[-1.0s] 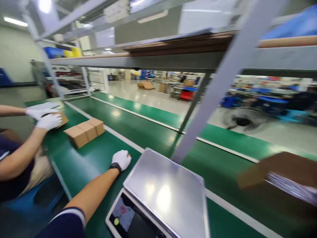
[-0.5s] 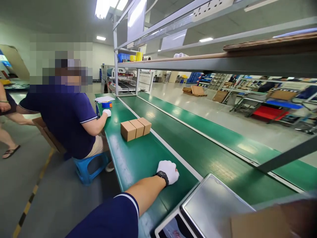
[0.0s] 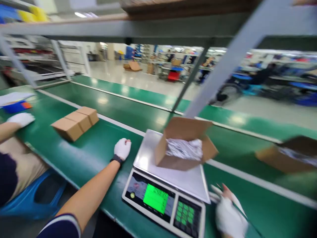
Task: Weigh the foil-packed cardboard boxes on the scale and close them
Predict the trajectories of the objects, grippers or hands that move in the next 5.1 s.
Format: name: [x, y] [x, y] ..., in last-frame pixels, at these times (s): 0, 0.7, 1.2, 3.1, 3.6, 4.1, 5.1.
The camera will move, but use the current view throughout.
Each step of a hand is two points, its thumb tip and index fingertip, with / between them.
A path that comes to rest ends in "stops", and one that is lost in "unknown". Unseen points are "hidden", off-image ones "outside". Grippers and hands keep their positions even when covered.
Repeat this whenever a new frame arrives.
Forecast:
cardboard box with foil pack: [184, 147] [182, 147] [182, 146] [101, 131] [85, 118] stops
cardboard box with foil pack: [292, 156] [292, 156] [292, 156] [292, 156] [292, 156] [207, 114] [194, 147]
green pencil: [239, 210] [289, 169] [201, 138] hidden hidden hidden outside
left hand: [129, 141]/[129, 146] [170, 141]/[160, 147] [157, 140]/[165, 140] [106, 138]/[96, 133] [128, 141]/[126, 144] [133, 140]/[130, 144] [133, 147]/[129, 151]
right hand: [227, 186]/[217, 188] [213, 143]/[207, 151] [168, 137]/[169, 147] unknown

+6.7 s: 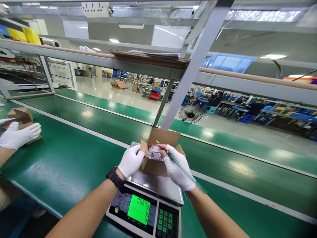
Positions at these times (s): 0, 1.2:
green pencil: [182, 169] [169, 141]
right hand: [161, 151]/[156, 148] [151, 145]/[151, 153]

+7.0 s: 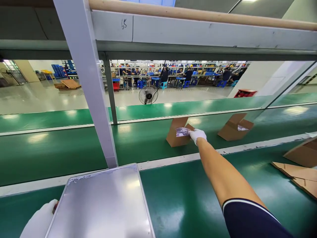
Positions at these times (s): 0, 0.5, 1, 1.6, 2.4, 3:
cardboard box with foil pack: [179, 134] [164, 143] [138, 158] [115, 174] [96, 190] [104, 185]
green pencil: hidden hidden [163, 152] outside [90, 235] [65, 215]

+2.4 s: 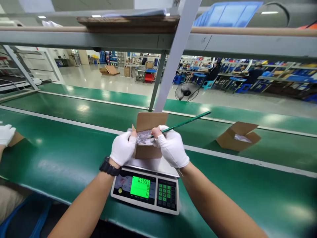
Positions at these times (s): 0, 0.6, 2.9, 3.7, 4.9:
cardboard box with foil pack: [150, 136] [151, 137] [13, 134] stops
cardboard box with foil pack: [238, 138] [238, 138] [183, 126] [153, 141] [154, 135]
green pencil: [181, 124] [158, 126] hidden [193, 172] [155, 172]
left hand: [135, 133]/[133, 143] [129, 136]/[134, 143] [96, 150]/[94, 153] [101, 152]/[99, 154] [135, 134]/[137, 141]
right hand: [153, 128]/[155, 136] [138, 134]/[139, 141] [192, 124]/[192, 126] [182, 160]/[181, 161] [140, 155]/[142, 152]

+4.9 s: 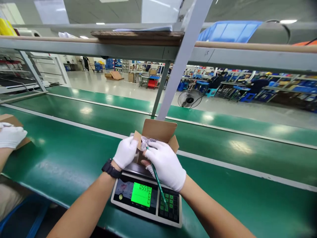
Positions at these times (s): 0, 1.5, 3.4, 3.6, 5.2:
green pencil: [158, 178] [166, 133] [206, 175] [214, 175] [196, 179]
right hand: [143, 160]/[145, 157] [144, 138]/[145, 148] [196, 161]/[188, 163] [204, 165]/[193, 168] [189, 164]/[185, 162]

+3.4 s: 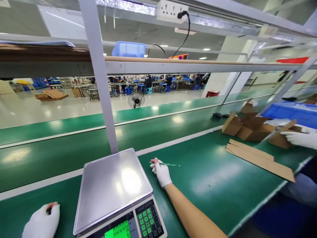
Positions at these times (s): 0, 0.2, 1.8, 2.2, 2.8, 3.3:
green pencil: [166, 164] [169, 160] [162, 171] [162, 171] [164, 162] [165, 167]
left hand: [58, 204]/[54, 208] [75, 192]/[73, 196] unknown
right hand: [155, 157]/[152, 161] [161, 157]/[157, 163] [152, 162]/[150, 161] [152, 163]/[149, 162] [151, 161]/[153, 168] [151, 163]/[150, 165]

